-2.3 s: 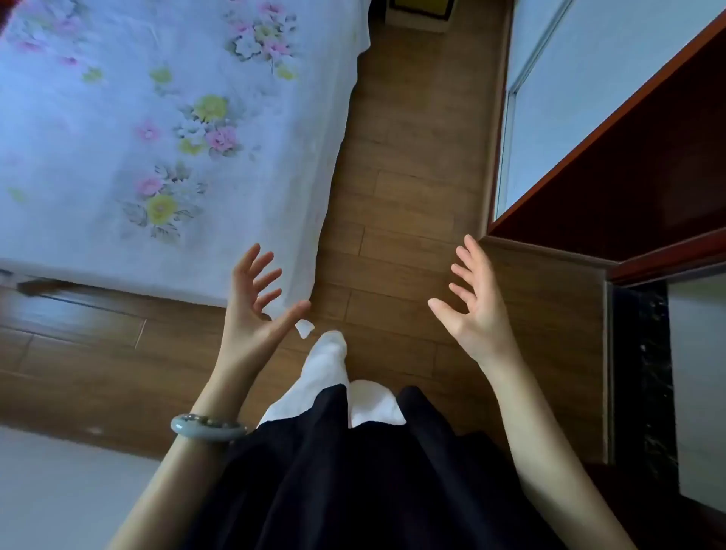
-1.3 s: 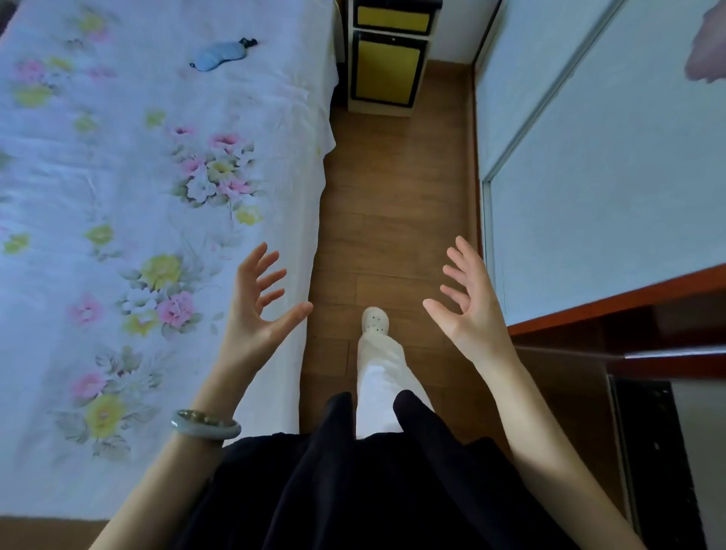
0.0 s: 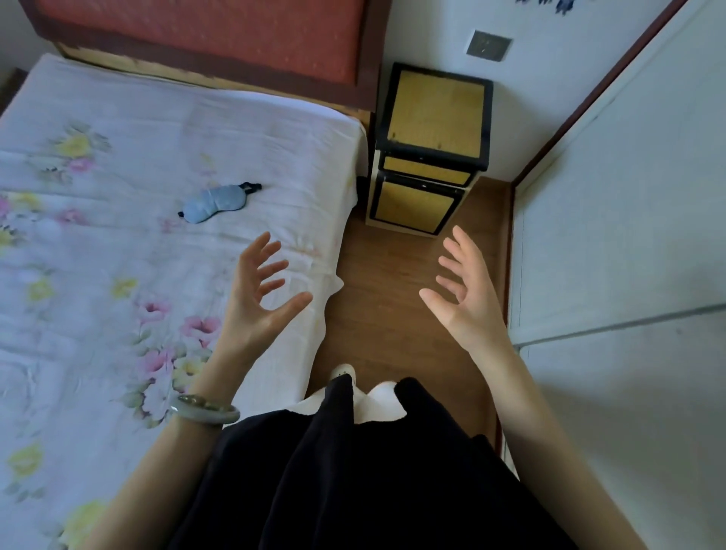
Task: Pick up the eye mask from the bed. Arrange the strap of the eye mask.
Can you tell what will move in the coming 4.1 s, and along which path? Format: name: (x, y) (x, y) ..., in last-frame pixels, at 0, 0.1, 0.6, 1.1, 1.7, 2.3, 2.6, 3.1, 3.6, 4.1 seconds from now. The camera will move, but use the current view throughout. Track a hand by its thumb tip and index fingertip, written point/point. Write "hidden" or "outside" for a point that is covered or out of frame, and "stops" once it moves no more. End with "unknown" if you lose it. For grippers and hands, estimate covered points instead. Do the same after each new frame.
light blue and black eye mask: (214, 203) (214, 203) (214, 203) (214, 203) (214, 203) (214, 203) (214, 203) (212, 202) (203, 166) (210, 185)
left hand: (312, 295)/(271, 234) (314, 267)/(275, 208) (331, 154)/(290, 109) (309, 96)/(256, 77) (212, 109)/(157, 105) (225, 168)/(193, 163) (253, 191)/(230, 186) (242, 203)/(240, 201) (199, 167)/(198, 164) (184, 196)/(186, 188)
right hand: (419, 288)/(452, 229) (418, 260)/(451, 203) (424, 133)/(441, 83) (375, 56)/(365, 7) (248, 62)/(223, 20) (227, 129)/(205, 110) (249, 175)/(234, 164) (257, 188)/(253, 187) (239, 172)/(218, 161) (234, 170)/(230, 168)

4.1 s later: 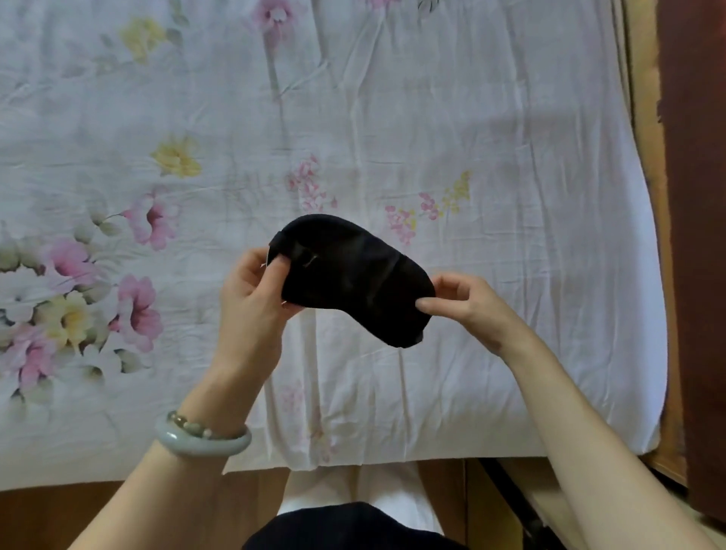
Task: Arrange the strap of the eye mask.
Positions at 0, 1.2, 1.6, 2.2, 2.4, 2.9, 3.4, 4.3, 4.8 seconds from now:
light blue and black eye mask: (353, 276) (360, 310) (354, 313) (346, 316) stops
left hand: (286, 252)/(300, 253) (313, 319)/(314, 305) (314, 318)/(314, 304) (323, 322)/(322, 303) (322, 324)/(323, 306) (320, 323)/(319, 308) (322, 316)/(323, 297) (321, 309)/(321, 314) (320, 311)/(321, 312)
right hand: (416, 306)/(414, 300) (356, 329)/(356, 324) (360, 314)/(357, 318) (327, 324)/(322, 303) (329, 318)/(323, 306) (329, 324)/(328, 312) stops

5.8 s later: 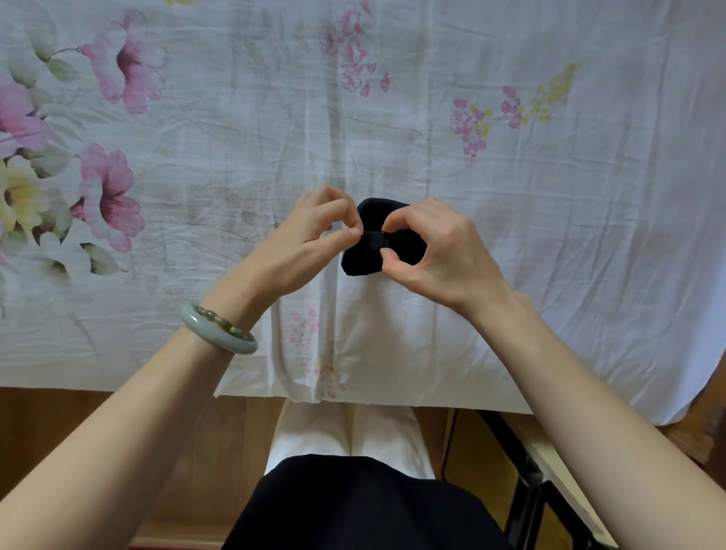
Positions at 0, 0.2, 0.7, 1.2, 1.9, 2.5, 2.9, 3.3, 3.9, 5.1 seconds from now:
light blue and black eye mask: (400, 240) (403, 241) (416, 244) (426, 244) (430, 245) (422, 239) (423, 242) (417, 250) (418, 240) (406, 240)
left hand: (360, 229)/(363, 241) (385, 232)/(375, 234) (409, 237)/(398, 237) (365, 223)/(359, 227) (383, 213)/(373, 223) (417, 234)/(418, 219) (380, 215)/(378, 215) (422, 234)/(408, 220) (364, 208)/(357, 209) (339, 242)/(334, 229)
right hand: (388, 247)/(391, 228) (389, 246)/(392, 230) (405, 247)/(408, 233) (437, 250)/(442, 235) (446, 241)/(453, 226) (427, 243)/(430, 224) (436, 241)/(442, 226) (430, 245)/(437, 228) (462, 244)/(470, 231) (483, 255)/(477, 249)

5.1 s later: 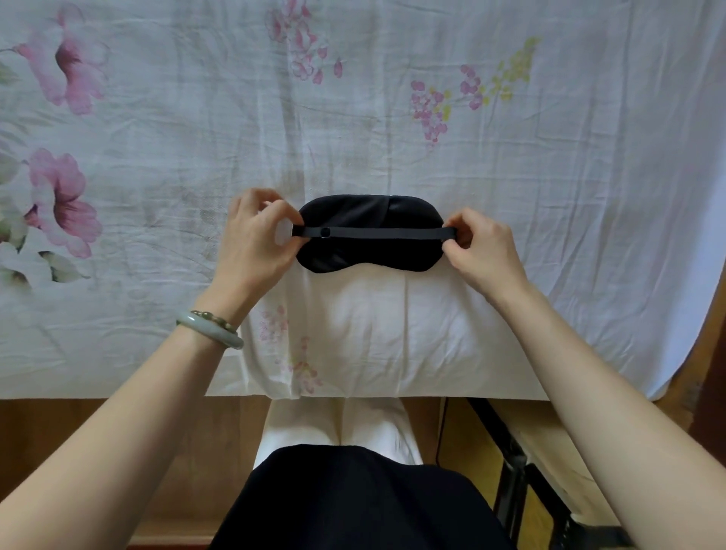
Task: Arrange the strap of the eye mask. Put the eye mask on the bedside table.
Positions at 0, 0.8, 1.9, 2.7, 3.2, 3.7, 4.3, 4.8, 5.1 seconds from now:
light blue and black eye mask: (371, 231) (369, 231) (348, 229) (318, 215) (316, 232) (327, 232) (317, 234) hidden hidden
left hand: (301, 237)/(296, 224) (379, 289)/(374, 236) (363, 286)/(361, 237) (287, 231)/(294, 235) (285, 237)/(284, 235) (307, 238)/(294, 241) (271, 236)/(276, 236) unknown
right hand: (450, 242)/(444, 236) (430, 242)/(437, 224) (393, 252)/(391, 225) (298, 245)/(297, 222) (348, 244)/(330, 211) (364, 220)/(374, 201) (334, 244)/(333, 232) unknown

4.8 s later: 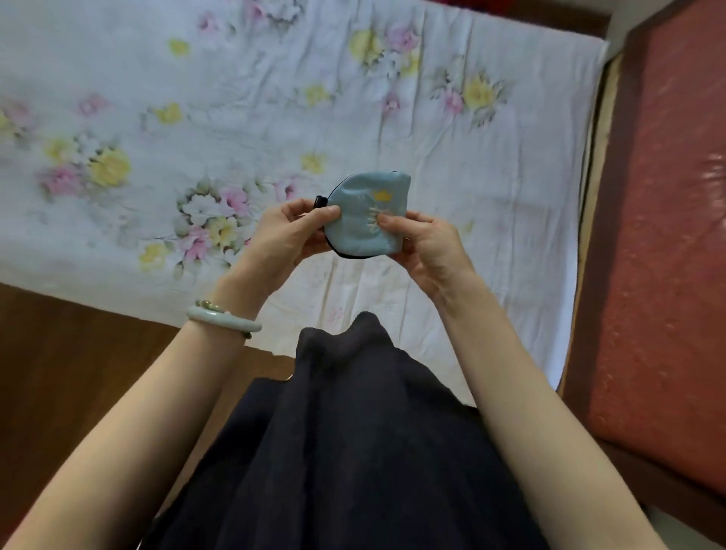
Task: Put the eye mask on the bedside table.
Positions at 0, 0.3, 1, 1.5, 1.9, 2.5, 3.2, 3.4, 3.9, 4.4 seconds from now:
light blue and black eye mask: (366, 214) (346, 202) (210, 256) (108, 452) outside outside outside outside outside outside
left hand: (335, 210)/(336, 209) (306, 196)/(309, 195) (155, 248)/(185, 245) (32, 455)/(77, 420) outside outside outside outside outside outside
right hand: (377, 221)/(376, 213) (359, 211)/(357, 201) (225, 271)/(220, 267) (97, 505)/(129, 458) outside outside outside outside outside outside

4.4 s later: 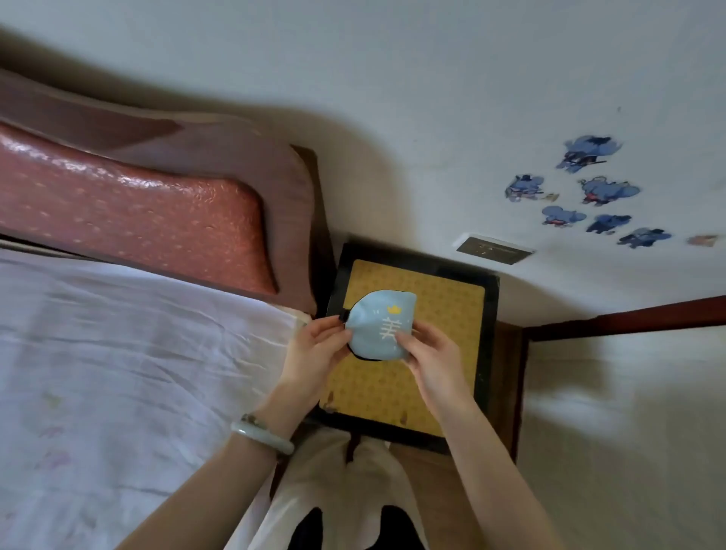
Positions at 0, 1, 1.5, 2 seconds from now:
light blue and black eye mask: (380, 324) (376, 271) (373, 273) (386, 282)
left hand: (349, 330)/(345, 319) (365, 286)/(364, 259) (364, 299)/(358, 270) (377, 308)/(346, 234)
right hand: (395, 335)/(401, 317) (377, 285)/(382, 264) (370, 298)/(380, 268) (416, 318)/(433, 244)

